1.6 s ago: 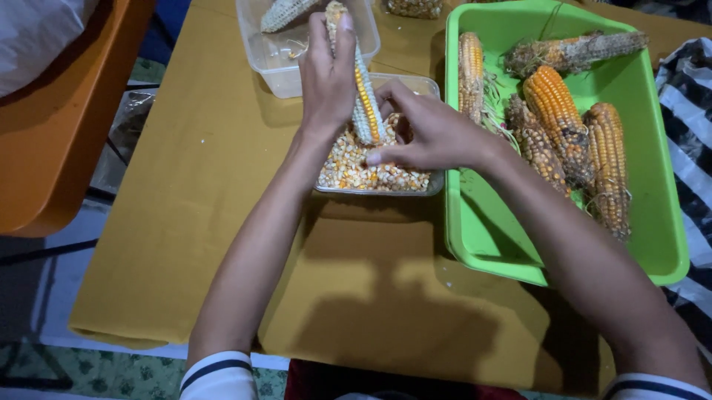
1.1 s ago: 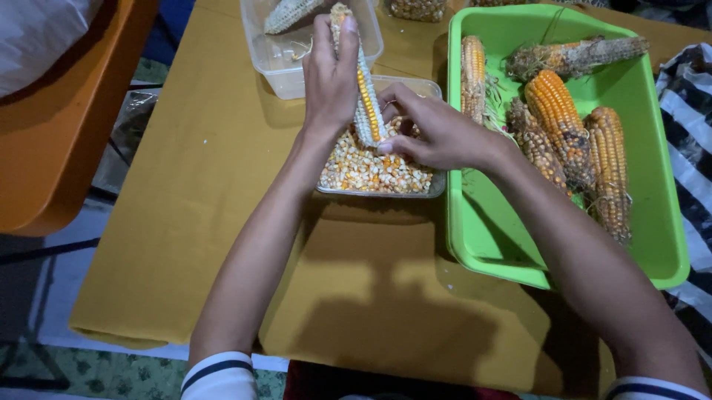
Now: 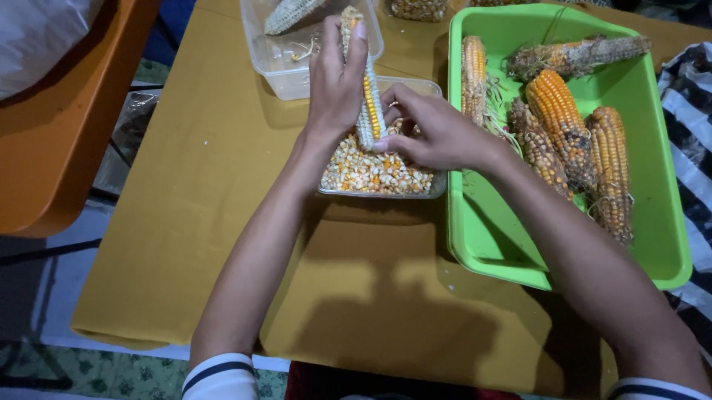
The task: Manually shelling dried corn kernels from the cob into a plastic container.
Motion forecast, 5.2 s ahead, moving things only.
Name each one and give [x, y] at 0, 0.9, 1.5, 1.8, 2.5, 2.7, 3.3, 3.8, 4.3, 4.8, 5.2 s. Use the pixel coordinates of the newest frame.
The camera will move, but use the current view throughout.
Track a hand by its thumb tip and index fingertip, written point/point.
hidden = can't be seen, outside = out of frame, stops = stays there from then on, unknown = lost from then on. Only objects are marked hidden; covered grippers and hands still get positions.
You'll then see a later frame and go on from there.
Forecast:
mostly shelled pale corn cob: [365, 80] [367, 81] [369, 84] [370, 83] [372, 84] [371, 84] [374, 86] [373, 88] [376, 91] stops
left hand: [360, 29]/[362, 45] [371, 34]/[364, 44] [372, 38]/[370, 41] [377, 38]/[377, 41] [376, 41]/[376, 40] [379, 42]/[378, 39] [381, 44]/[379, 42] [364, 39]/[376, 48] [369, 42]/[379, 55] [373, 46]/[381, 60] [375, 46]/[383, 61]
right hand: [371, 151]/[373, 116] [376, 172]/[375, 116] [383, 148]/[380, 124] [365, 145]/[392, 129] [368, 152]/[387, 130] [370, 141]/[389, 133] [365, 143]/[391, 130] [366, 146]/[390, 132] [370, 158]/[384, 136] [377, 142]/[376, 134] [370, 141]/[388, 137]

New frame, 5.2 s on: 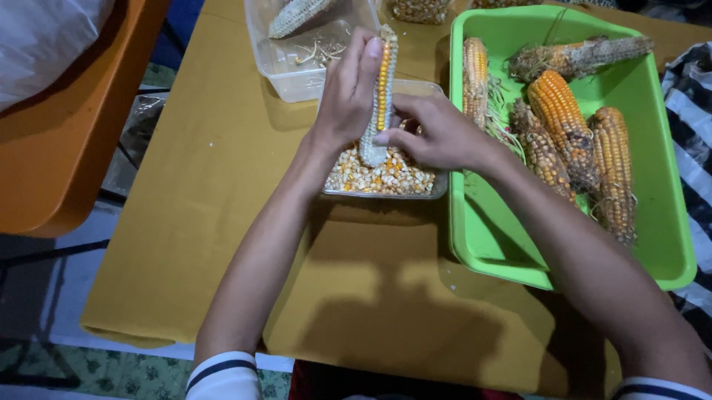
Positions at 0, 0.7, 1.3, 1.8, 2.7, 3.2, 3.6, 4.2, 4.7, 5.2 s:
mostly shelled pale corn cob: [380, 97] [381, 99] [368, 73] [411, 85] [366, 73] [367, 79] [374, 83] [374, 85] stops
left hand: [378, 48]/[386, 63] [379, 48]/[388, 60] [331, 22]/[341, 27] [405, 76]/[403, 51] [352, 27]/outside [351, 29]/outside [362, 36]/[363, 11] [362, 36]/[366, 10] [362, 35]/[370, 12] [364, 36]/[373, 15]
right hand: [374, 141]/[391, 138] [374, 139]/[382, 135] [376, 142]/[381, 94] [417, 63]/[409, 72] [367, 155]/[382, 114] [381, 150]/[386, 145] [372, 158]/[393, 143] [382, 162]/[365, 129] [384, 149]/[372, 136] [380, 147]/[384, 141]

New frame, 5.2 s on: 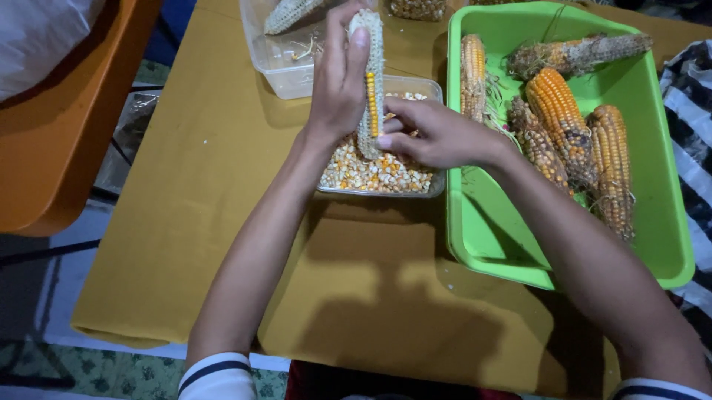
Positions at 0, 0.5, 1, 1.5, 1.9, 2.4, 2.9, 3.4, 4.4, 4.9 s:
mostly shelled pale corn cob: [370, 87] [372, 87] [373, 87] [375, 90] [373, 87] [367, 95] [368, 105] [365, 108] [375, 97] [368, 89]
left hand: [360, 31]/[369, 11] [365, 34]/[373, 14] [368, 34]/[374, 13] [378, 42]/[382, 19] [375, 36]/[377, 18] [358, 39]/[353, 27] [365, 55]/[363, 32] [361, 64]/[364, 35] [375, 43]/[387, 51] [360, 32]/[373, 33]
right hand: [376, 145]/[380, 139] [375, 141]/[380, 139] [375, 136]/[393, 142] [369, 138]/[392, 143] [377, 156]/[377, 143] [374, 138]/[376, 131] [377, 161]/[375, 138] [376, 139]/[379, 142] [377, 135]/[388, 128] [371, 124]/[381, 110]

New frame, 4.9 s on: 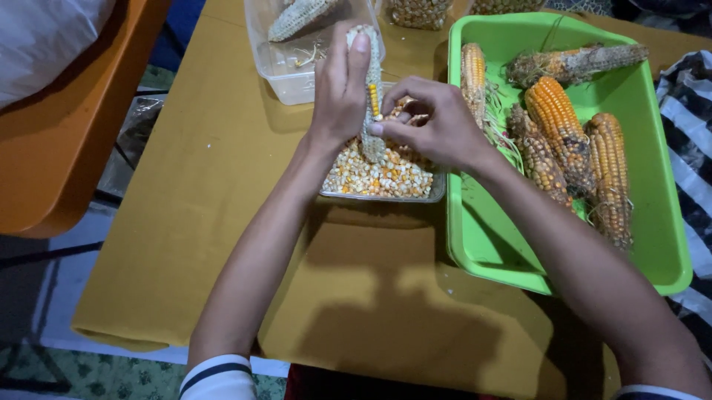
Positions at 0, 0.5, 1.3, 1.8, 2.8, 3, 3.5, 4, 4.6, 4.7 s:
mostly shelled pale corn cob: [370, 96] [371, 94] [372, 101] [375, 108] [372, 110] stops
left hand: [363, 41]/[376, 41] [360, 40]/[374, 37] [370, 43]/[377, 50] [387, 56]/[391, 55] [383, 52]/[385, 59] [388, 55]/[387, 65] [381, 49]/[383, 66] [382, 48]/[385, 60] [390, 56]/[387, 60] [389, 55]/[383, 70]
right hand: [373, 130]/[383, 116] [381, 120]/[385, 116] [390, 124]/[387, 111] [382, 128]/[392, 128] [378, 153]/[386, 123] [374, 123]/[385, 125] [381, 120]/[386, 124] stops

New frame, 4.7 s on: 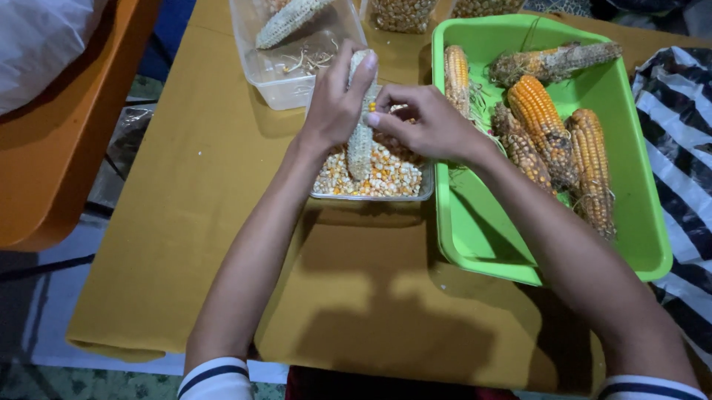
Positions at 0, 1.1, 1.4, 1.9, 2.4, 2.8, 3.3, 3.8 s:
mostly shelled pale corn cob: [362, 116] [363, 117] [362, 115] [358, 110] [363, 117] [357, 104] [411, 45] [323, 11]
left hand: [374, 58]/[369, 73] [373, 60]/[379, 66] [372, 60]/[373, 62] [362, 51]/[363, 60] [374, 58]/[378, 66] [351, 42]/[357, 55] [345, 43]/[369, 69] [406, 112]/[383, 135]
right hand: [368, 120]/[373, 126] [372, 123]/[379, 126] [371, 125]/[380, 115] [372, 147]/[375, 127] [375, 113]/[375, 119] [366, 124]/[379, 138] [433, 56]/[438, 40] [344, 18]/outside

